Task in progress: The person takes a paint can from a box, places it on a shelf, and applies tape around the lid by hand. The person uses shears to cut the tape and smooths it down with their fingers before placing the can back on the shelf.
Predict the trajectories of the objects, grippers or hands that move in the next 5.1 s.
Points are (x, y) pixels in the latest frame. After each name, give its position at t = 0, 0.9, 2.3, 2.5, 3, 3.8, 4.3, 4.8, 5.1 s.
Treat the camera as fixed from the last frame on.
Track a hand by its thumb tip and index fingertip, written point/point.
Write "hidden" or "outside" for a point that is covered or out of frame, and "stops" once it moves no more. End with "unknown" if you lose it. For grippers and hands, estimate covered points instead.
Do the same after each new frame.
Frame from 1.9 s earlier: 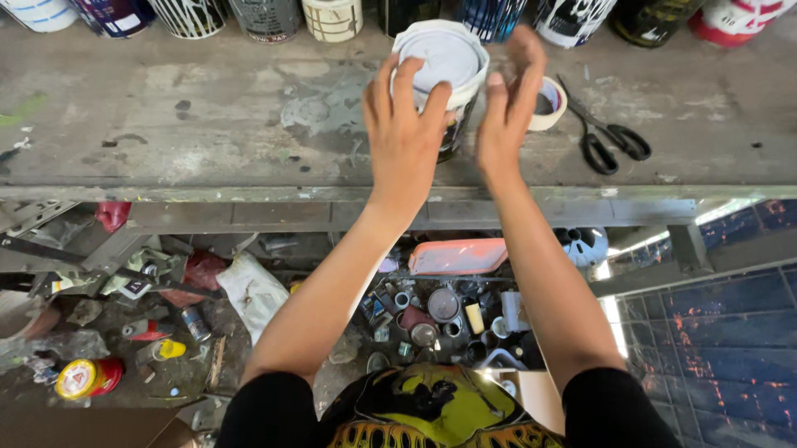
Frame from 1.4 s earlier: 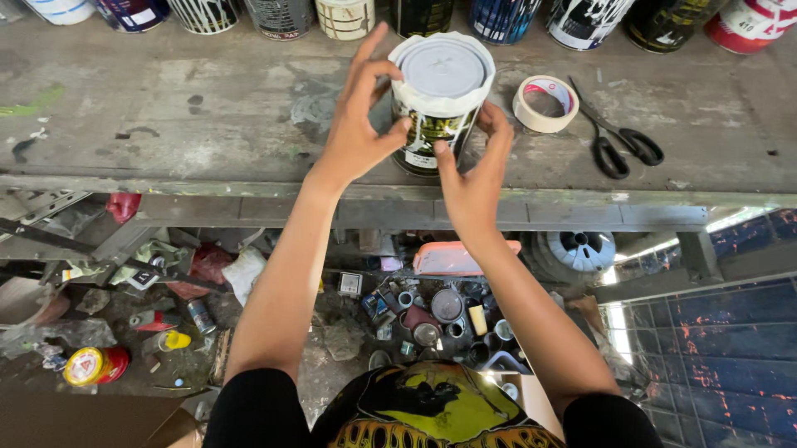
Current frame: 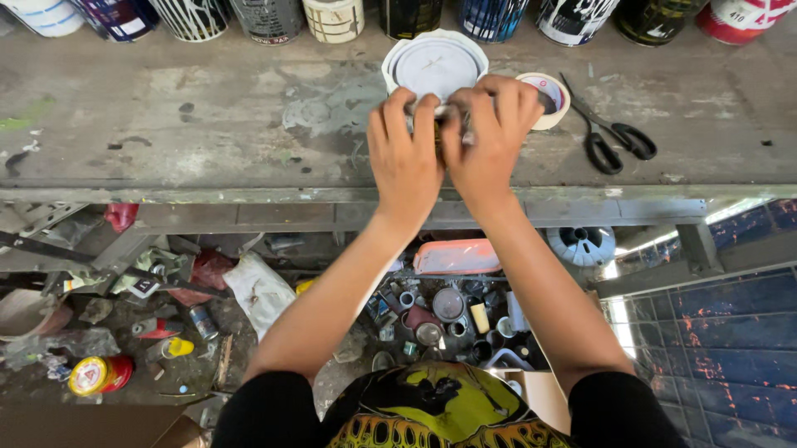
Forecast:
left hand: (448, 124)/(432, 98) (436, 122)/(438, 98) (451, 137)/(430, 91) (447, 131)/(409, 75) (442, 117)/(443, 93) (439, 109)/(430, 85) (442, 131)/(379, 53) (436, 124)/(422, 87) (439, 116)/(440, 98)
right hand: (460, 114)/(470, 95) (456, 111)/(458, 99) (483, 89)/(484, 57) (455, 112)/(482, 71) (454, 110)/(460, 95) (451, 100)/(457, 86) (455, 107)/(474, 68) (457, 112)/(469, 97) (453, 106)/(459, 94)

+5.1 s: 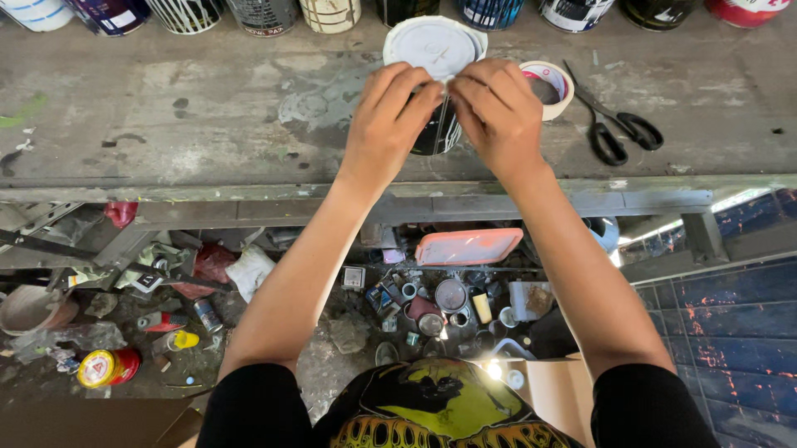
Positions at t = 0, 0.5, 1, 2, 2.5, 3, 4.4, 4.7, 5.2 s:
left hand: (436, 105)/(437, 86) (450, 105)/(434, 76) (449, 117)/(393, 36) (458, 104)/(450, 76) (451, 125)/(393, 67) (435, 111)/(428, 82) (452, 104)/(439, 94) (440, 94)/(446, 83) (422, 113)/(377, 30)
right hand: (451, 95)/(457, 82) (455, 87)/(465, 77) (463, 95)/(489, 64) (466, 93)/(469, 79) (489, 84)/(496, 49) (455, 100)/(468, 82) (455, 104)/(466, 88) (469, 85)/(468, 78) (442, 128)/(496, 35)

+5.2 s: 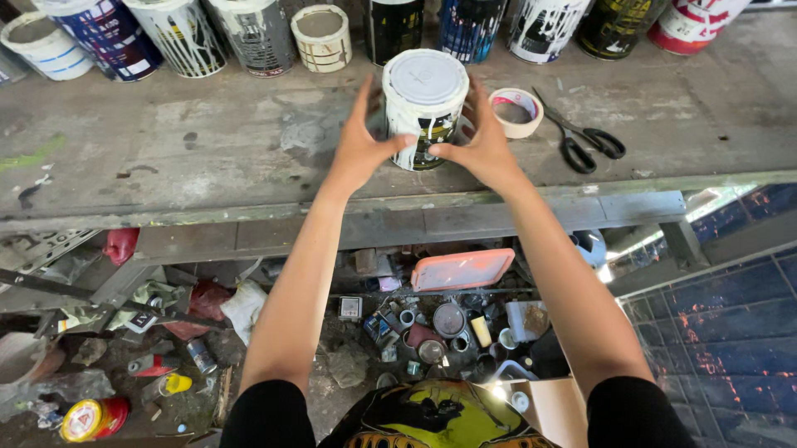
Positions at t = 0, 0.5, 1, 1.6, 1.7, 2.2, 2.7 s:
black paint can with white drips and pale lid: (423, 109) (677, 99) outside outside outside outside outside
left hand: (414, 139)/(374, 72) (631, 147)/(626, 56) outside outside outside outside (729, 128)/(726, 44)
right hand: (432, 151)/(475, 73) (617, 161)/(717, 82) outside outside outside outside (730, 129)/(772, 77)

